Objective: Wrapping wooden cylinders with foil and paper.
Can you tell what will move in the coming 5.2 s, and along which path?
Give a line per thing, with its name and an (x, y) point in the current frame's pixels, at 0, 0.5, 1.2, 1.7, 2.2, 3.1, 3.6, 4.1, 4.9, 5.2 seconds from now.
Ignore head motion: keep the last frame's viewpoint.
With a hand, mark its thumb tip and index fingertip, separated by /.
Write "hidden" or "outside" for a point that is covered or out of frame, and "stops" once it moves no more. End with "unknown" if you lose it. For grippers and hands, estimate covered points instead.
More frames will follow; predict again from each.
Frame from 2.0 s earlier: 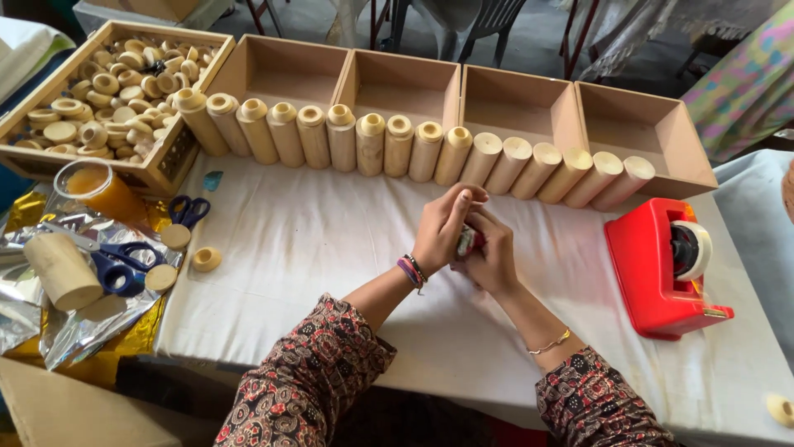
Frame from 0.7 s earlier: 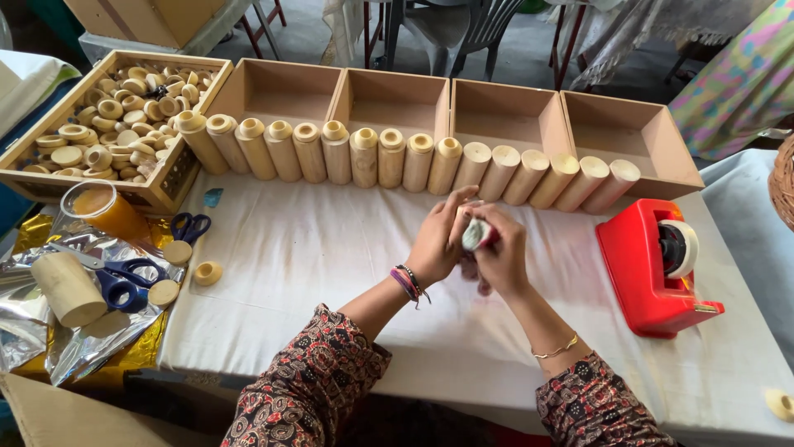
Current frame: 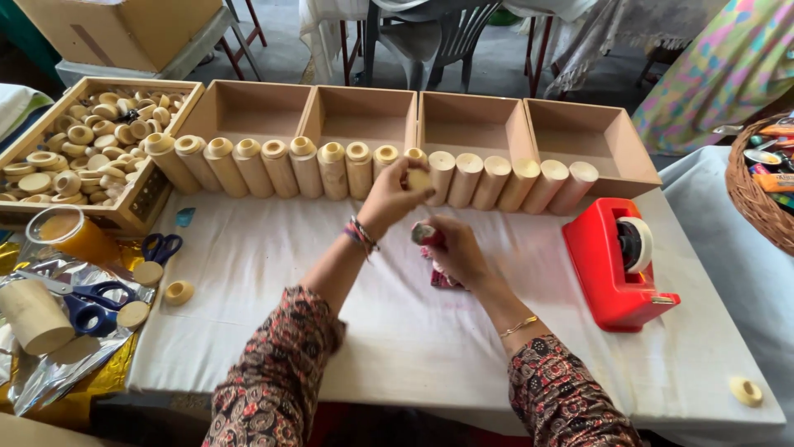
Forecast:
pink patterned cloth: (435, 255) (433, 251) (416, 252) (421, 260) (442, 237) (430, 253) (423, 252) (419, 244) (455, 288) (420, 251)
round wooden cap: (418, 180) (429, 170) (444, 156) stops
round wooden cap: (179, 293) (179, 293) (179, 293) (195, 300) hidden hidden hidden hidden hidden hidden
left hand: (433, 188)/(427, 166) (434, 170)/(449, 141) (145, 251)/(138, 238) (203, 299)/(187, 282) (393, 209)/(399, 215) (414, 219)/(420, 192) (402, 216)/(392, 182) (419, 199)/(432, 188) (454, 243)/(451, 204) (416, 205)/(431, 200)
right hand: (429, 243)/(421, 226) (428, 245)/(423, 229) (406, 260)/(409, 247) (410, 261)/(410, 244) (428, 226)/(442, 208) (422, 240)/(417, 231) (415, 240)/(411, 230) (409, 238)/(410, 236) (435, 239)/(425, 233) (411, 237)/(412, 231)

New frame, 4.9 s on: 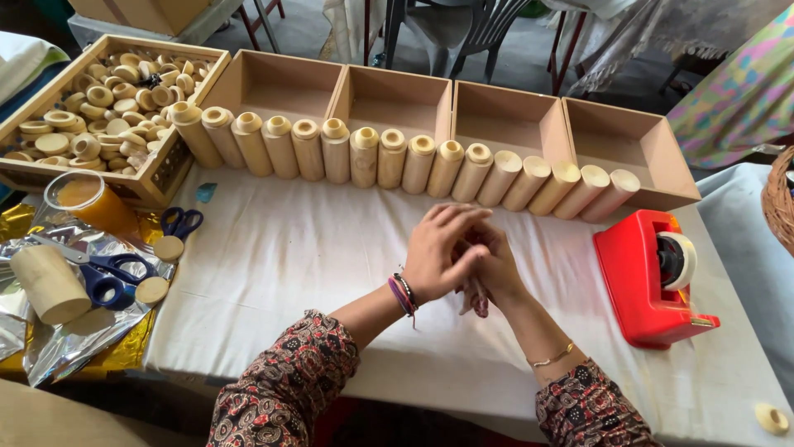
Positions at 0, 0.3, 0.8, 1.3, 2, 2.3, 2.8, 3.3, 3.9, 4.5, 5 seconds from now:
pink patterned cloth: (476, 293) (448, 252) (452, 261) (453, 255) (460, 222) (469, 270) (476, 258) (480, 251) (467, 254) (457, 252) (454, 251)
round wooden cap: hidden hidden (439, 232) hidden hidden hidden (456, 220) (446, 230) (461, 173) (491, 166) (514, 160)
left hand: (486, 249)/(485, 207) (443, 203)/(458, 199) (435, 201)/(440, 184) (442, 213)/(455, 199) (437, 209)/(458, 208) (452, 223)/(464, 196) (456, 215)/(469, 209) (468, 228)/(468, 213) (468, 174)/(469, 151) (511, 148)/(511, 148) (226, 229)/(227, 219)
right hand: (460, 240)/(450, 233) (440, 238)/(441, 232) (435, 256)/(440, 243) (439, 248)/(446, 244) (448, 246)/(443, 234) (452, 240)/(449, 238) (460, 233)/(458, 231) (465, 224)/(462, 219) (451, 236)/(447, 233) (444, 250)/(441, 241) (442, 261)/(441, 242)

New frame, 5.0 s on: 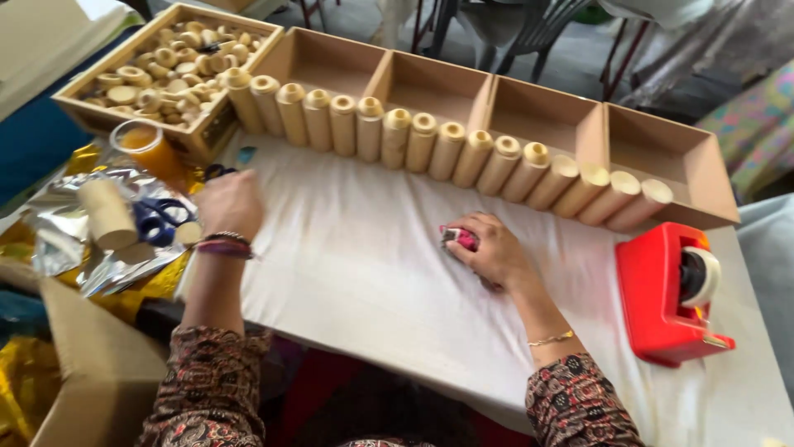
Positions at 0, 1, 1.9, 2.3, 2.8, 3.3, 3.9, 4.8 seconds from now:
pink patterned cloth: (463, 240) (466, 221) (477, 256) (460, 247) (473, 215) (477, 233) (487, 252) (470, 240)
round wooden cap: hidden hidden hidden hidden hidden hidden (506, 180) (565, 166)
left hand: (253, 193)/(255, 185) (456, 184)/(457, 217) (465, 221)/(479, 196) (456, 207)/(470, 194) (462, 216)/(477, 203) (464, 207)/(488, 203) (506, 187)/(511, 166) (356, 183)/(353, 157)
right hand: (449, 247)/(451, 229) (466, 232)/(463, 215) (459, 243)/(462, 238) (449, 234)/(453, 230) (463, 225)/(466, 219) (463, 223)/(469, 222) (465, 234)/(469, 218) (461, 243)/(465, 234)

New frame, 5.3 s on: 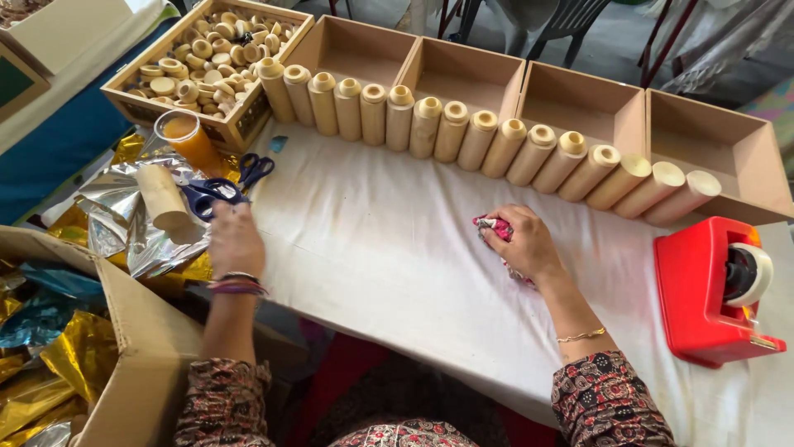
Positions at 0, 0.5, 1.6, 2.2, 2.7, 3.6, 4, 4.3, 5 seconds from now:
pink patterned cloth: (499, 233) (516, 234) (513, 208) (524, 229) (534, 233) hidden hidden (509, 221) (491, 216)
round wooden cap: (352, 207) (492, 190) hidden hidden (512, 201) hidden hidden hidden (627, 167)
plain wooden cylinder: (649, 190) (649, 190) (649, 190) (649, 190) (649, 190) (649, 190) (666, 197) (714, 201) (582, 217)
left hand: (245, 223)/(243, 215) (492, 177)/(502, 153) (498, 187)/(523, 198) (504, 195)/(530, 190) (512, 202)/(523, 189) (645, 158)/(634, 158) (685, 211)/(682, 166) (698, 221)/(708, 178) (493, 213)/(501, 191)
right hand: (484, 231)/(489, 220) (506, 208)/(506, 203) (496, 216)/(496, 210) (504, 217)/(511, 211) (512, 213)/(517, 210) (499, 236)/(506, 223) (500, 240)/(503, 221) (499, 236)/(497, 220) (484, 218)/(484, 201)

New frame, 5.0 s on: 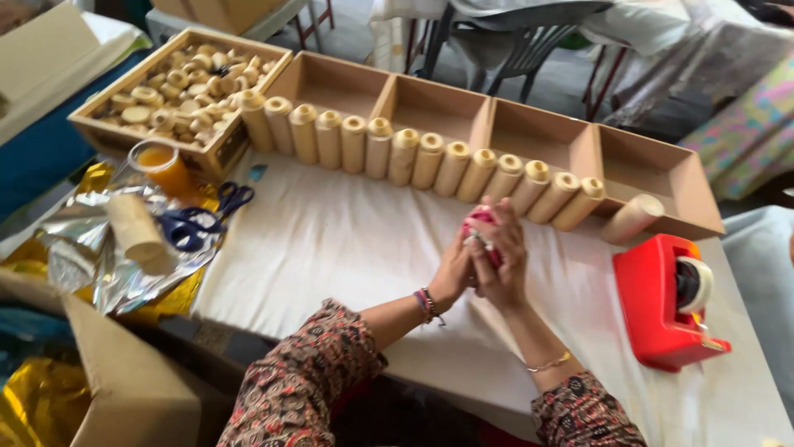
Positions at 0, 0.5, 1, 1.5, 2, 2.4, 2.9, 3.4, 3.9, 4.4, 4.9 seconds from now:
pink patterned cloth: (481, 236) (549, 236) (579, 287) stops
plain wooden cylinder: (560, 234) (488, 246) (450, 270) (459, 247) (503, 236) (523, 230) stops
gold and silver foil sheet: hidden (7, 426) (7, 426) (18, 424) (384, 188) (435, 255) (451, 236) (450, 233) (445, 235) (455, 230) (440, 253)
left hand: (477, 233)/(481, 213) (500, 274)/(503, 226) (236, 406)/(223, 354) (7, 391)/outside (393, 248)/(392, 243) (422, 244)/(428, 227) (421, 237)/(428, 210) (429, 275)/(438, 253) (437, 255)/(451, 255) (417, 237)/(418, 244) (399, 276)/(400, 286)
right hand: (473, 238)/(472, 222) (528, 224)/(551, 231) (452, 261)/(448, 240) (461, 267)/(462, 234) (497, 254)/(512, 223) (449, 274)/(452, 242) (493, 247)/(488, 241) (469, 269)/(466, 257) (456, 256)/(451, 226) (512, 233)/(504, 209) (444, 264)/(446, 241)

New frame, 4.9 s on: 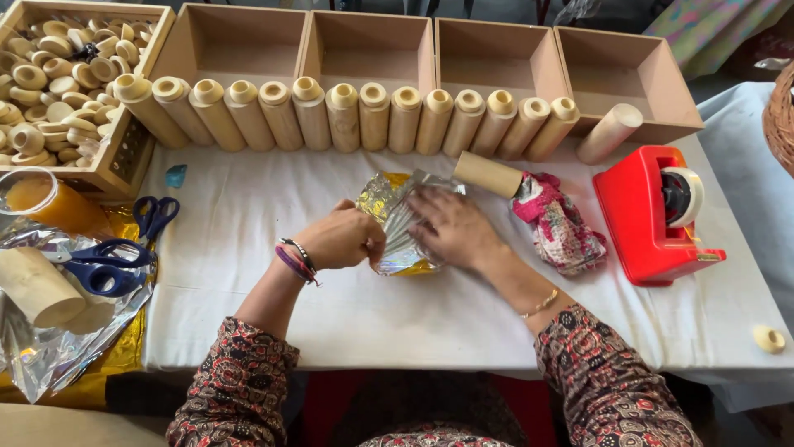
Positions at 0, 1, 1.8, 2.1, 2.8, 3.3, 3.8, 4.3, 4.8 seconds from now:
plain wooden cylinder: (488, 175) (488, 175) (488, 175) (488, 175) (482, 165) (404, 215) (411, 221) stops
gold and silver foil sheet: (404, 221) (394, 230) (370, 228) (382, 230) (409, 200) (404, 194) (412, 190) (416, 186) (421, 186)
left hand: (366, 256)/(370, 265) (402, 218)/(388, 180) (414, 231)/(398, 194) (379, 197)/(365, 166) (421, 272)/(418, 197) (416, 275)/(415, 202) (366, 237)/(377, 199) (375, 246)/(377, 230) (380, 259)/(386, 226)
right hand: (411, 230)/(408, 204) (431, 228)/(443, 220) (421, 245)/(421, 201) (413, 254)/(402, 222) (492, 187)/(504, 158) (423, 233)/(413, 200) (424, 240)/(420, 205) (418, 235)/(424, 210) (429, 258)/(421, 213)

